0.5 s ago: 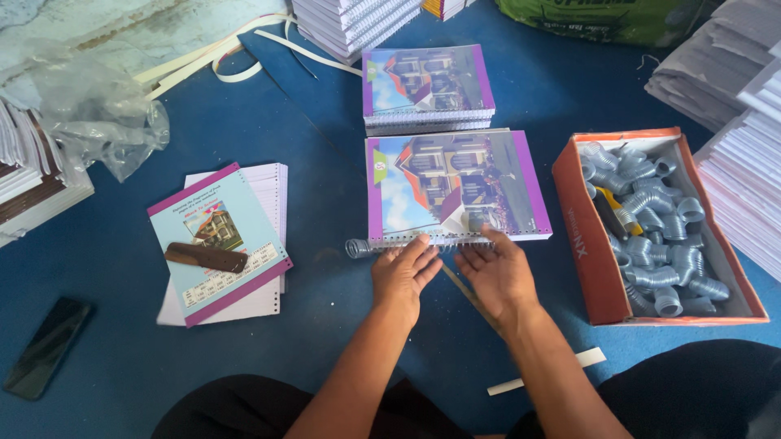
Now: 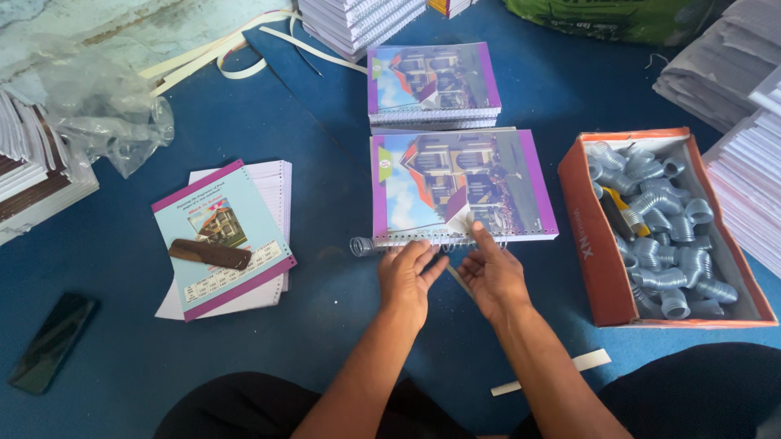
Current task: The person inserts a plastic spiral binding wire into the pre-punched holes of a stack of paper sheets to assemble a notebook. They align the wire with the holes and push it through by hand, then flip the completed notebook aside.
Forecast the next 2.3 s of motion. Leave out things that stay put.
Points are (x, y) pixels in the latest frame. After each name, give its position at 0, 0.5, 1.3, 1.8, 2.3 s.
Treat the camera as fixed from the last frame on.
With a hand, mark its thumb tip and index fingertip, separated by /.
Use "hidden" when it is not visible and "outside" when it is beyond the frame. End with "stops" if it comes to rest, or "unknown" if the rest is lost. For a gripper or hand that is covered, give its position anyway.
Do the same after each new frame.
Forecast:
left hand: (423, 241)/(422, 232) (416, 232)/(417, 242) (386, 227)/(381, 244) (421, 242)/(406, 229) (417, 236)/(408, 231)
right hand: (479, 226)/(475, 244) (452, 241)/(452, 233) (473, 236)/(467, 230) (473, 226)/(469, 238) (508, 233)/(485, 230)

